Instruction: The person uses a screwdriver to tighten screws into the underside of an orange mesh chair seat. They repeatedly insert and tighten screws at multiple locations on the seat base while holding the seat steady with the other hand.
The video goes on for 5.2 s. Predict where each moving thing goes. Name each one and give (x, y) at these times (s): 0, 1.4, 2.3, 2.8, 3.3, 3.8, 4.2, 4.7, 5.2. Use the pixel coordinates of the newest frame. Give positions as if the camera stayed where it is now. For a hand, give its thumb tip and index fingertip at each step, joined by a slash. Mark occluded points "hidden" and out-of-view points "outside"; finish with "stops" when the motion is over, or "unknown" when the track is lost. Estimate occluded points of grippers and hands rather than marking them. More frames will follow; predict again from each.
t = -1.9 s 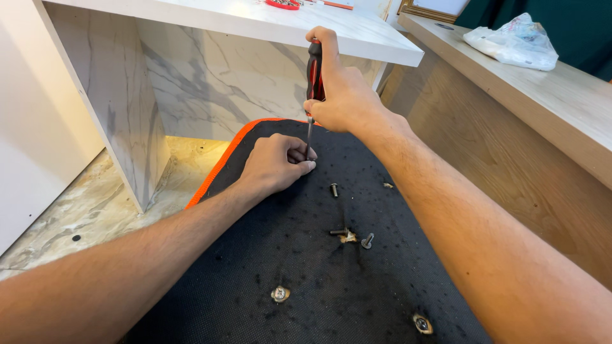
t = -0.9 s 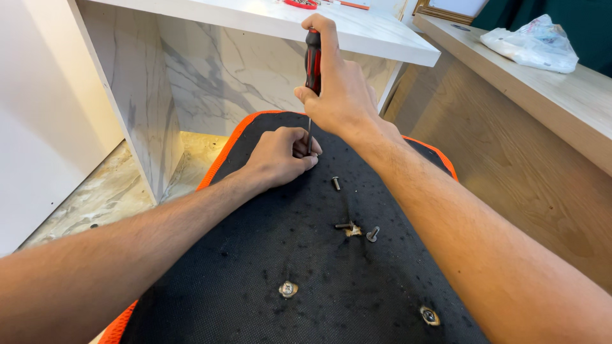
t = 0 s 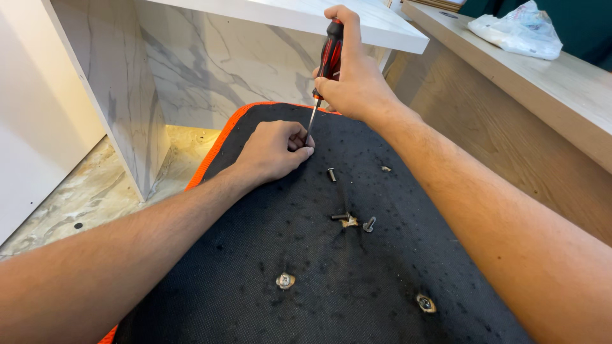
red and black screwdriver: (324, 75) (330, 77) (325, 82) (332, 83) (312, 76) (360, 64) (432, 184) (438, 198) (470, 214)
orange mesh chair seat with black underside: (332, 242) (330, 245) (327, 243) (327, 243) (327, 241) (329, 230) (329, 226) (324, 232) (331, 229)
dark metal screw: (304, 147) (304, 146) (301, 150) (303, 151) (299, 153) (295, 155) (292, 156) (286, 164) (286, 164)
left hand: (308, 154)/(306, 149) (307, 154)/(306, 150) (299, 155)/(304, 151) (298, 156)/(303, 151) (310, 141)/(301, 156) (303, 154)/(293, 150) (299, 162)/(294, 146) (265, 153)/(224, 129) (238, 140)/(207, 152)
right hand: (321, 86)/(329, 19) (318, 85)/(339, 17) (319, 90)/(335, 20) (324, 93)/(349, 29) (298, 88)/(318, 19) (347, 52)/(393, 5) (407, 157)/(421, 155) (415, 179)/(443, 187) (443, 193)/(444, 211)

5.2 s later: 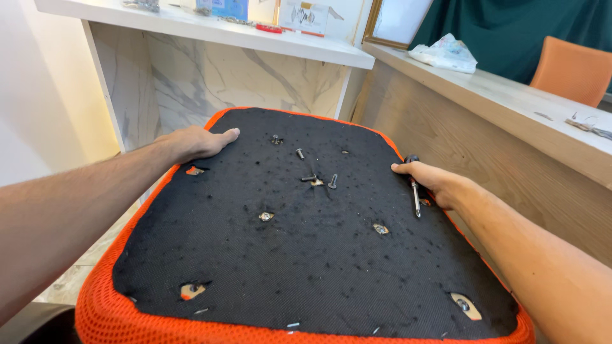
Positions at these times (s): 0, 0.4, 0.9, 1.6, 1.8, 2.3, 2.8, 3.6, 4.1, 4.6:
red and black screwdriver: (414, 183) (419, 183) (392, 159) (331, 80) (327, 77) (320, 65) (317, 58) (316, 64) (304, 67) (303, 71)
orange mesh chair seat with black underside: (310, 204) (305, 199) (315, 198) (317, 198) (316, 199) (322, 198) (324, 198) (324, 199) (320, 198) (327, 201)
dark metal screw: (275, 140) (275, 140) (279, 137) (285, 133) (282, 131) (287, 124) (290, 121) (289, 123) (283, 130) (287, 138)
left hand: (234, 134)/(208, 148) (224, 126)/(193, 141) (289, 146)/(279, 132) (285, 141)/(281, 130) (285, 142)/(282, 129) (290, 135)/(288, 123) (292, 133)/(291, 120) (289, 134)/(291, 120) (288, 137)/(284, 127) (299, 144)/(284, 135)
right hand: (393, 168)/(396, 184) (401, 169)/(407, 181) (405, 110)/(391, 122) (334, 62)/(349, 51) (327, 59)/(340, 49) (317, 47)/(333, 30) (311, 46)/(335, 19) (312, 55)/(333, 6) (303, 66)/(316, 18) (299, 67)/(312, 12)

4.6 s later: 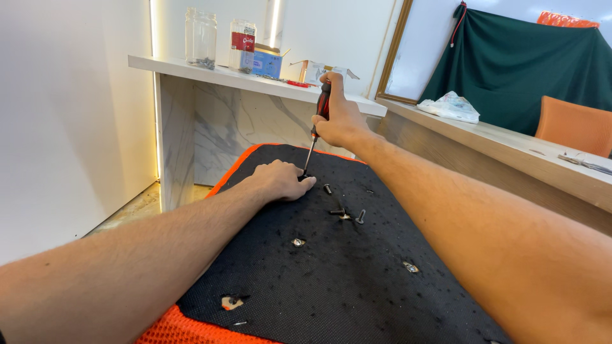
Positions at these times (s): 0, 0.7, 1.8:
left hand: (313, 182)/(301, 174) (321, 190)/(304, 175) (320, 193)/(303, 177)

